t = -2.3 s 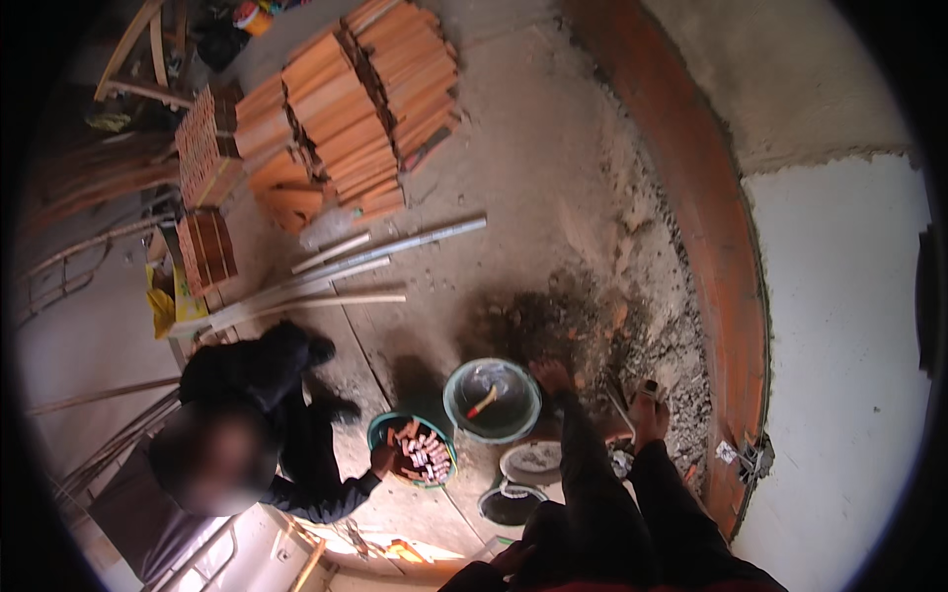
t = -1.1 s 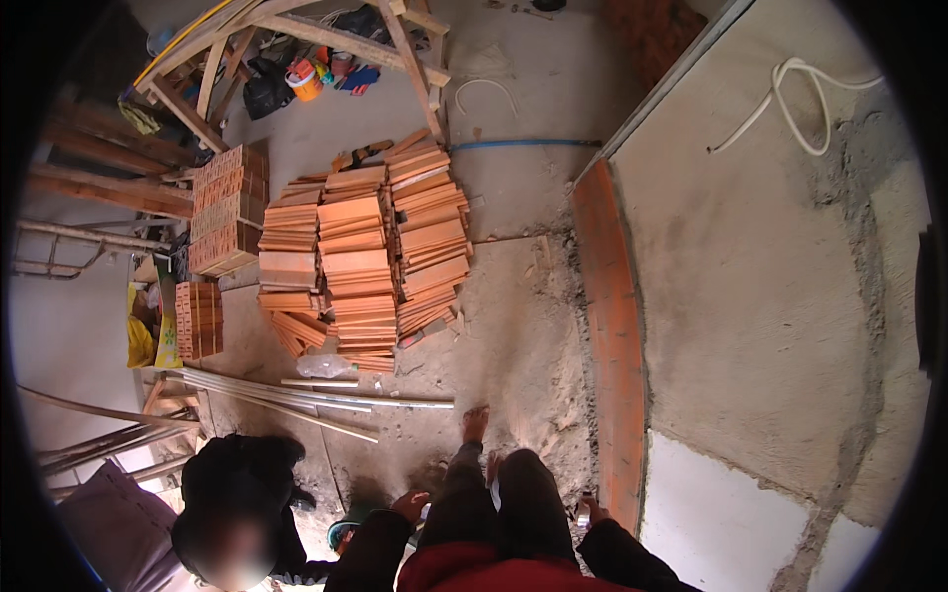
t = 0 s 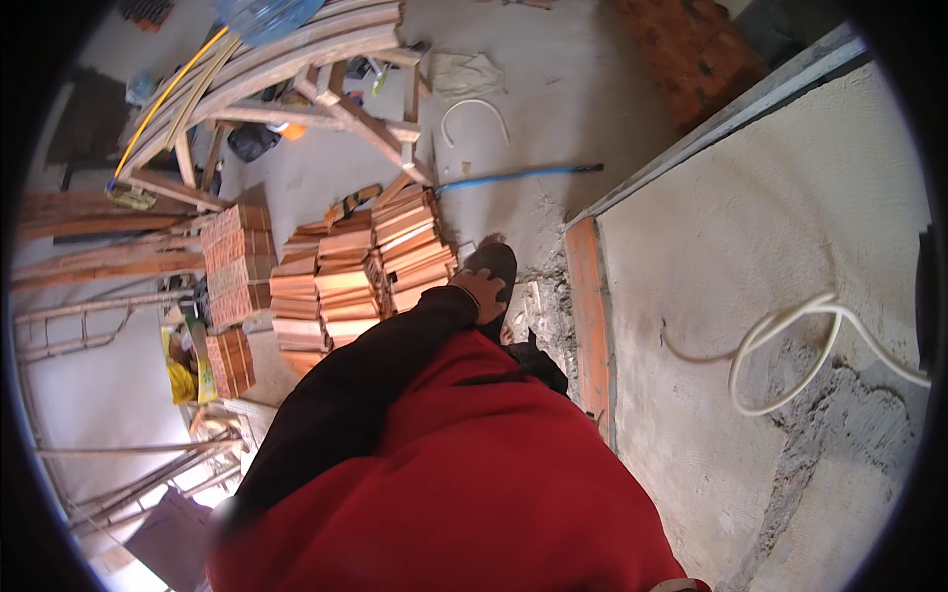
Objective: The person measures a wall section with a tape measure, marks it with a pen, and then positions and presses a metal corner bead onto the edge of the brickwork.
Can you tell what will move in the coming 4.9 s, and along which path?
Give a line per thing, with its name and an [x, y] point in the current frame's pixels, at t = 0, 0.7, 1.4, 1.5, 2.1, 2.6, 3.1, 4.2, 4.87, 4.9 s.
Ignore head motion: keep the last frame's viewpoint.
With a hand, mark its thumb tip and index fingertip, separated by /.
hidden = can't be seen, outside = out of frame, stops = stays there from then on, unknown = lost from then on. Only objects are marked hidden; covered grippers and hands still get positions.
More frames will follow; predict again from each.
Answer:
tape measure: hidden [524, 345] [541, 275] [529, 276] [549, 288] [545, 278] [539, 269] [530, 246] [541, 238] [545, 237]
black marker pen with white cap: hidden [547, 359] [540, 304] [524, 300] [537, 296] [535, 284] [532, 278] [531, 273] stops
white pen cap: hidden hidden [543, 306] [527, 304] [538, 301] [537, 289] [536, 283] [538, 276] stops
left hand: [501, 308]/[497, 287] [462, 240]/[460, 241] [491, 172]/[493, 171] [488, 176]/[491, 174] [545, 172]/[562, 170] [548, 188]/[564, 186] [541, 245]/[556, 249] [515, 241]/[536, 258] [541, 237]/[550, 245] [541, 236]/[552, 243]
right hand: [586, 413]/[576, 423] [542, 347]/[523, 340] [551, 292]/[537, 265] [539, 294]/[529, 268] [548, 300]/[552, 279] [549, 285]/[550, 272] [544, 273]/[540, 265] [537, 259]/[526, 255] stops

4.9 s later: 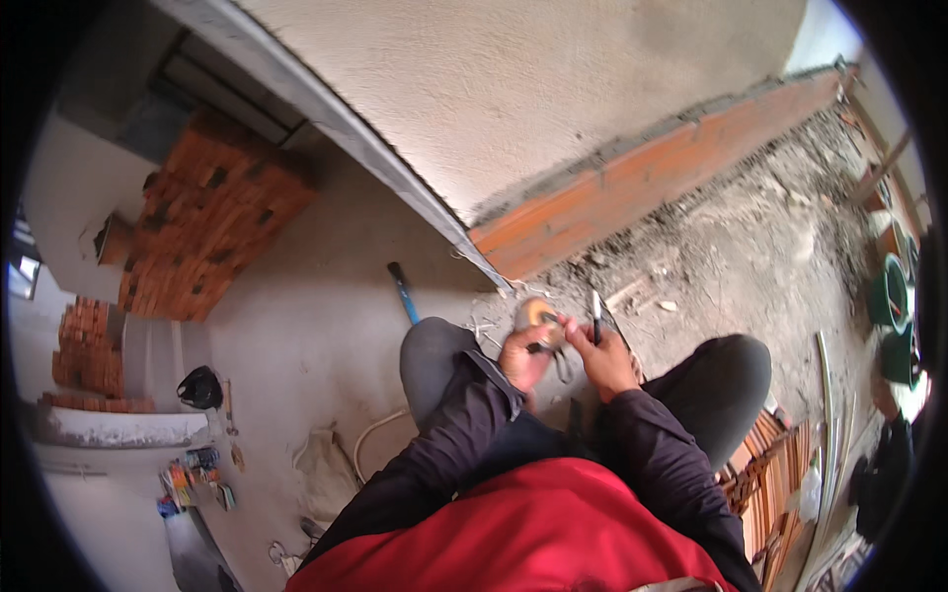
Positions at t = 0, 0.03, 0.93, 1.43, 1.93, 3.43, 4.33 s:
tape measure: [539, 324] [534, 318] [554, 372] [553, 390] [574, 412] [506, 369] [525, 344]
black marker pen with white cap: [597, 320] [600, 317] [582, 361] [602, 338] [628, 324] [593, 307] [594, 337]
white pen cap: [595, 303] [598, 301] [571, 352] [583, 355] [595, 358] [581, 292] [612, 358]
left hand: [539, 326]/[545, 303] [536, 326]/[540, 301] [561, 338]/[580, 353] [560, 343]/[578, 379] [582, 354]/[596, 399] [496, 311]/[538, 334] [548, 361]/[509, 313]
right hand: [571, 327]/[573, 334] [576, 324]/[578, 333] [585, 370]/[595, 380] [600, 342]/[587, 343] [639, 315]/[620, 331] [595, 322]/[604, 316] [560, 357]/[573, 332]

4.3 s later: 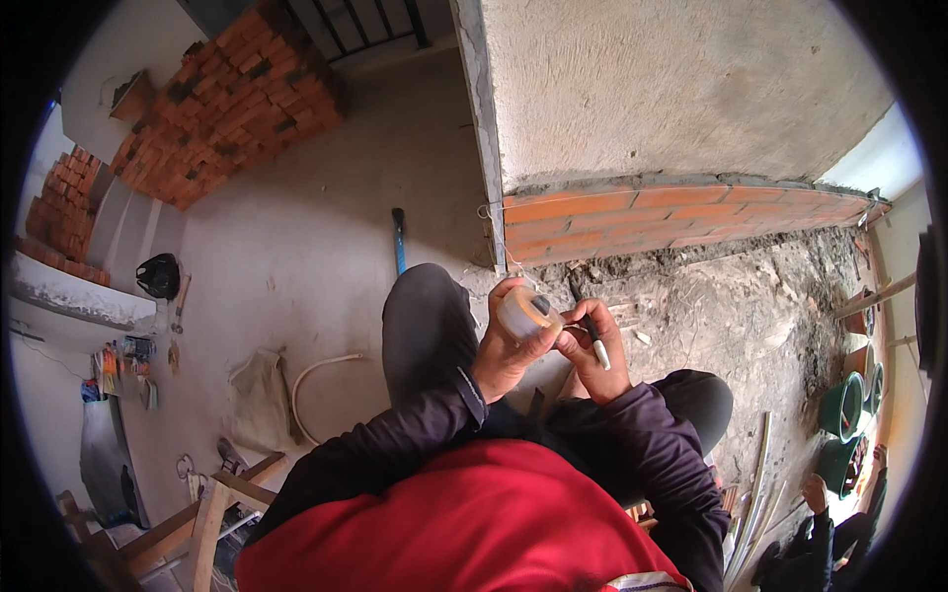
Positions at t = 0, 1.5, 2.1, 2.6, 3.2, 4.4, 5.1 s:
tape measure: [527, 314] [484, 72] [508, 83] [506, 79] [469, 71] [435, 67] [451, 277]
black marker pen with white cap: [591, 329] [615, 279] [614, 275] [613, 268] [519, 239] [546, 185] [629, 257]
white pen cap: [601, 354] [614, 298] [609, 296] [610, 287] [510, 268] hidden hidden
left hand: [550, 334]/[521, 281] [533, 122]/[491, 15] [545, 132]/[516, 28] [544, 126]/[513, 25] [515, 136]/[505, 27] [501, 127]/[472, 6] [440, 295]/[437, 231]
right hand: [555, 337]/[573, 318] [592, 271]/[601, 267] [590, 267]/[599, 263] [593, 258]/[600, 254] [499, 256]/[513, 215] [520, 201]/[525, 201] [632, 297]/[633, 299]

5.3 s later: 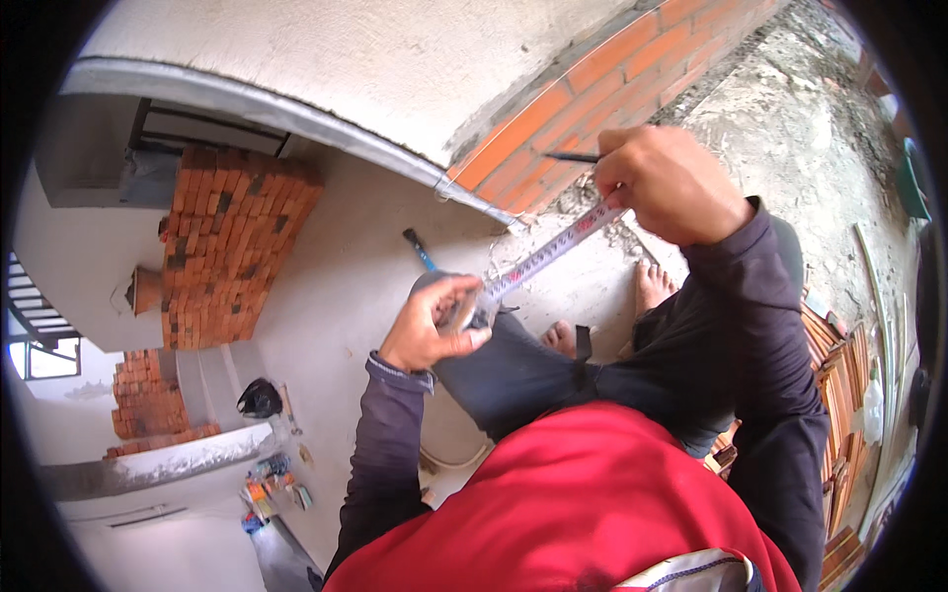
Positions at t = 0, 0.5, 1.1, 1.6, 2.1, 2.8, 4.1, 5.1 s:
tape measure: [472, 311] [526, 366] [509, 357] [345, 201] [325, 120] [362, 140] [371, 135] [370, 128]
black marker pen with white cap: [584, 158] [597, 201] [597, 194] [604, 159] [611, 124] [603, 138] [593, 144] [522, 173]
left hand: [480, 340]/[478, 285] [534, 373]/[538, 342] [522, 338]/[515, 329] [370, 198]/[340, 216] [329, 111]/[275, 123] [360, 131]/[310, 133] [363, 117]/[314, 114] [362, 112]/[313, 117]
right hand: [624, 190]/[619, 195] [637, 229]/[638, 228] [633, 224]/[633, 221] [563, 195]/[565, 178] [598, 159]/[598, 157] [592, 171]/[592, 168] [586, 177]/[584, 173] [489, 146]/[489, 163]

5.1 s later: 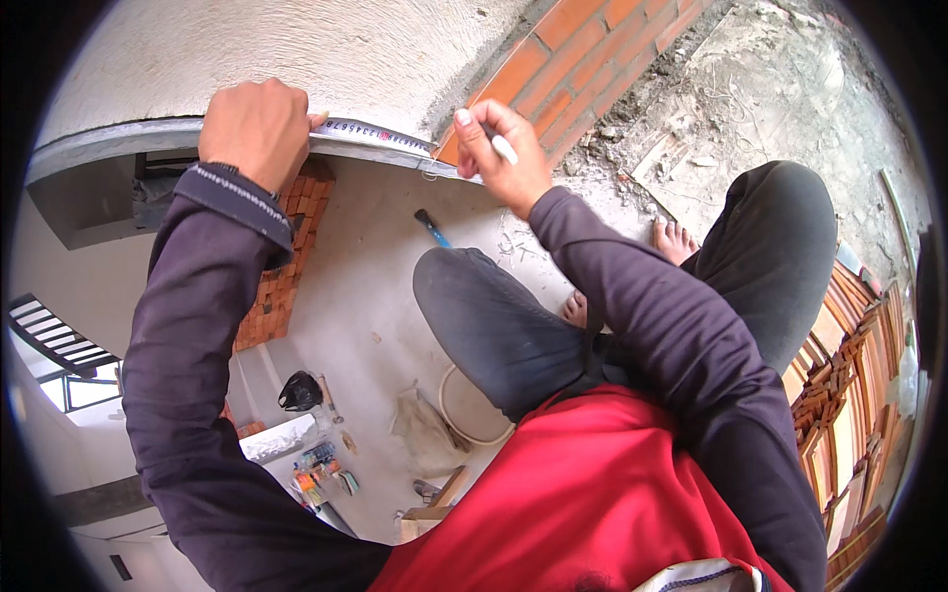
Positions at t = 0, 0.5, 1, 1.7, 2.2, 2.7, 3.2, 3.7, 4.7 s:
tape measure: [329, 126] [324, 135] [316, 135] [314, 141] [319, 136] stops
black marker pen with white cap: [495, 141] [480, 162] [488, 128] [469, 140] [443, 153] [450, 145] [488, 169] [445, 204] [442, 196]
white pen cap: [505, 149] [505, 174] [527, 133] [501, 148] [461, 179] [471, 167] [511, 195] [474, 229] [469, 221]
left hand: [317, 113]/[272, 129] [309, 135]/[278, 141] [300, 138]/[276, 136] [291, 140]/[276, 130] [305, 133]/[274, 135] stops
right hand: [452, 119]/[459, 136] [443, 143]/[435, 147] [444, 110]/[436, 123] [428, 121]/[420, 128] [426, 146]/[417, 125] [429, 141]/[419, 120] [452, 143]/[456, 138] [414, 187]/[411, 181] [414, 181]/[411, 175]

